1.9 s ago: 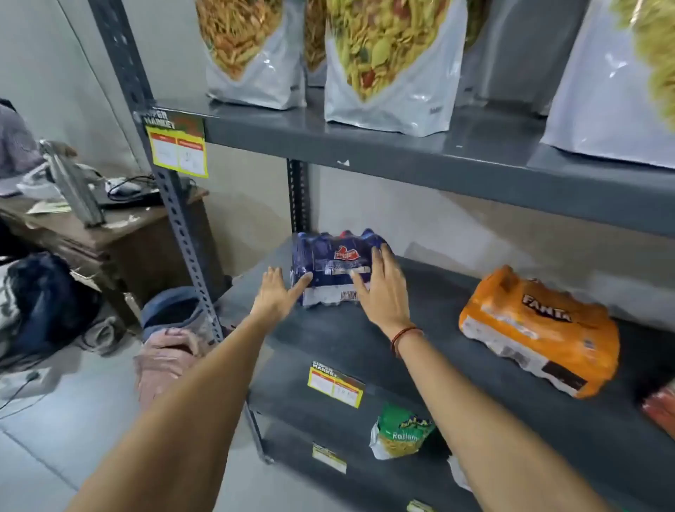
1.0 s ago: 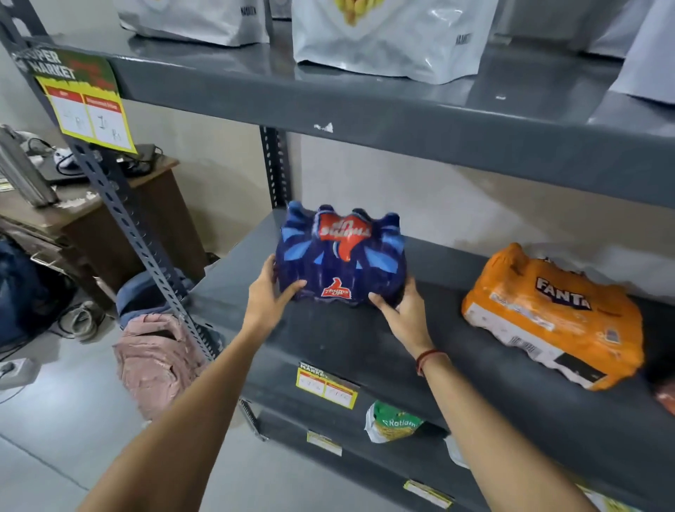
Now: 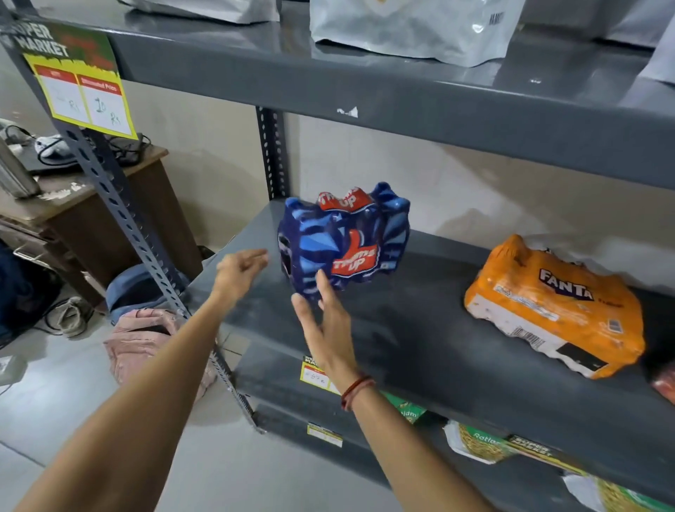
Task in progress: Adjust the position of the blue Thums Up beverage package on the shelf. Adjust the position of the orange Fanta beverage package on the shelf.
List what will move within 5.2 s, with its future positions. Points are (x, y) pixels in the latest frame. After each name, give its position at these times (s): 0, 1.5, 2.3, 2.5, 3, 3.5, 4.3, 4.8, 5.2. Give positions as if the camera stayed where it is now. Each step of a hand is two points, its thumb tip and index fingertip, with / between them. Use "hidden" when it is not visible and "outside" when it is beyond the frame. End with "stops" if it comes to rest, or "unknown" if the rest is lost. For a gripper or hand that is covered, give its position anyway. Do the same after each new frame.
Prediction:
blue Thums Up bottle pack: (344, 241) (300, 278) (297, 282) stops
orange Fanta bottle pack: (555, 306) (555, 306) (555, 306) (555, 306) (557, 304) (554, 301) (547, 323) (560, 323) (531, 318)
left hand: (272, 263)/(267, 252) (255, 290)/(246, 269) (251, 301)/(234, 285) (296, 343)/(291, 341) (522, 284)/(501, 268) (517, 299)/(485, 276) (495, 336)/(453, 301) (648, 431)/(528, 331) (462, 344)/(463, 324)
right hand: (292, 294)/(317, 270) (326, 324)/(362, 302) (333, 333)/(364, 305) (401, 328)/(423, 307) (633, 316)/(670, 323) (615, 344)/(611, 332) (622, 365)/(644, 343) outside/(636, 350) (538, 392)/(527, 367)

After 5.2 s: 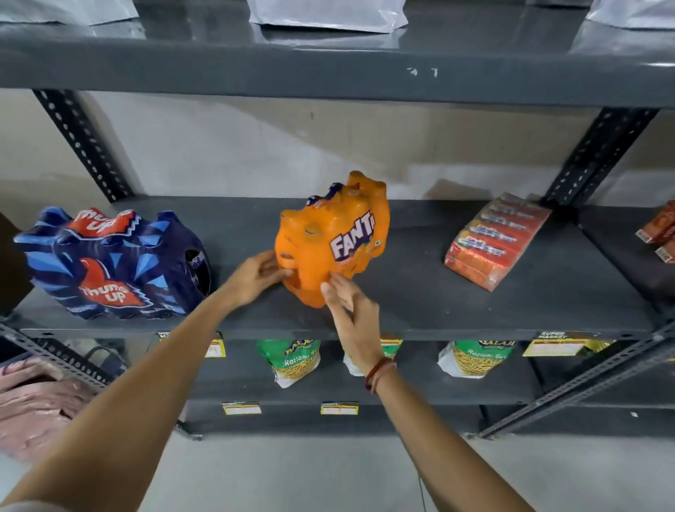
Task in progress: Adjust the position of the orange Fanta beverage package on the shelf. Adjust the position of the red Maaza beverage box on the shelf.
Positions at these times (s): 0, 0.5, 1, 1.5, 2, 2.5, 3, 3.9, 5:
orange Fanta bottle pack: (333, 238) (329, 235) (319, 256) (316, 266) stops
red Maaza carton multipack: (497, 241) (497, 241) (497, 241) (497, 241) (497, 241) (483, 240) (466, 244) (481, 252) (504, 258)
left hand: (291, 276)/(293, 260) (302, 263)/(278, 246) (279, 289)/(261, 267) (272, 303)/(254, 277) (309, 320)/(297, 310) (478, 262)/(462, 262) (501, 247)/(454, 250) (479, 250)/(466, 243) (575, 331)/(512, 249)
right hand: (323, 286)/(327, 274) (365, 221)/(379, 221) (355, 278)/(379, 258) (356, 290)/(378, 268) (390, 276)/(410, 258) (531, 227)/(539, 228) (503, 218)/(521, 212) (551, 253)/(567, 252) (628, 279)/(590, 285)

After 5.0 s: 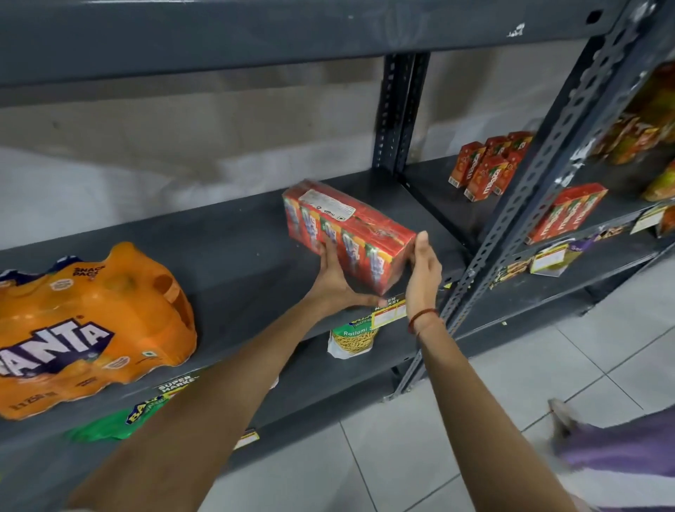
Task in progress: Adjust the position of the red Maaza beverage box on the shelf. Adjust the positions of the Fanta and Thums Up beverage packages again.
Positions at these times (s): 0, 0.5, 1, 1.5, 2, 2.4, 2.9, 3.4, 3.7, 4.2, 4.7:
orange Fanta bottle pack: (84, 330) (84, 330) (84, 330) (84, 330) (84, 330) (84, 330) (84, 330) (84, 330) (84, 330) (84, 330) (71, 330)
red Maaza carton multipack: (348, 234) (316, 234) (311, 232) (315, 251) (323, 269) (332, 266) (375, 253) (381, 251) stops
left hand: (389, 300)/(328, 231) (280, 283)/(267, 265) (298, 263)/(262, 243) (266, 278)/(260, 271) (271, 314)/(255, 297) (290, 310)/(276, 302) (333, 290)/(313, 274) (340, 289)/(321, 274) (339, 293)/(321, 276) (314, 317)/(296, 296) (11, 418)/outside
right hand: (417, 237)/(400, 247) (326, 266)/(325, 288) (349, 184)/(351, 197) (384, 237)/(382, 253) (378, 260)/(391, 257) (377, 249)/(390, 243) (425, 238)/(429, 238) (442, 250)/(445, 251) (445, 251)/(447, 251) (417, 275)/(427, 265) (130, 361)/(177, 315)

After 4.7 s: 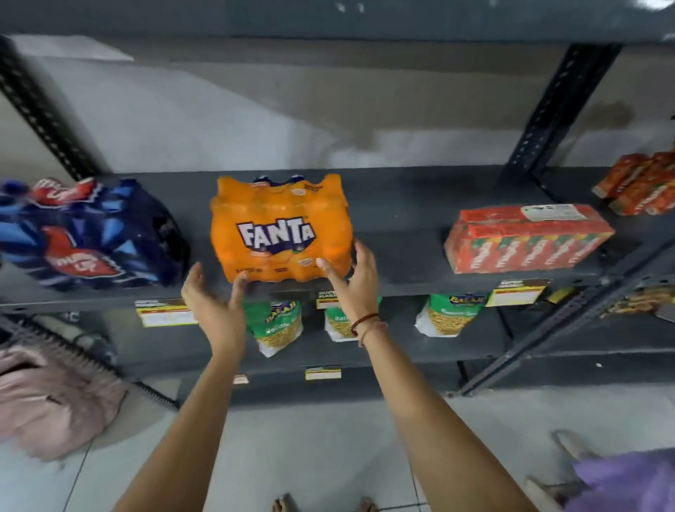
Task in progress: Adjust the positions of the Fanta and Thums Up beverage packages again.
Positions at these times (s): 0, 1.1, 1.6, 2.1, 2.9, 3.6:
blue Thums Up bottle pack: (90, 234) (90, 234) (90, 234) (90, 234) (96, 234) (149, 232)
orange Fanta bottle pack: (282, 229) (342, 228) stops
left hand: (243, 275)/(203, 267) (300, 271)/(279, 253) (301, 272)/(280, 253) (169, 280)/(169, 278) (43, 257)/(33, 247) (97, 260)/(83, 249)
right hand: (321, 260)/(350, 240) (379, 253)/(400, 237) (381, 255)/(402, 239) (282, 279)/(291, 270) (148, 265)/(173, 248) (199, 266)/(218, 248)

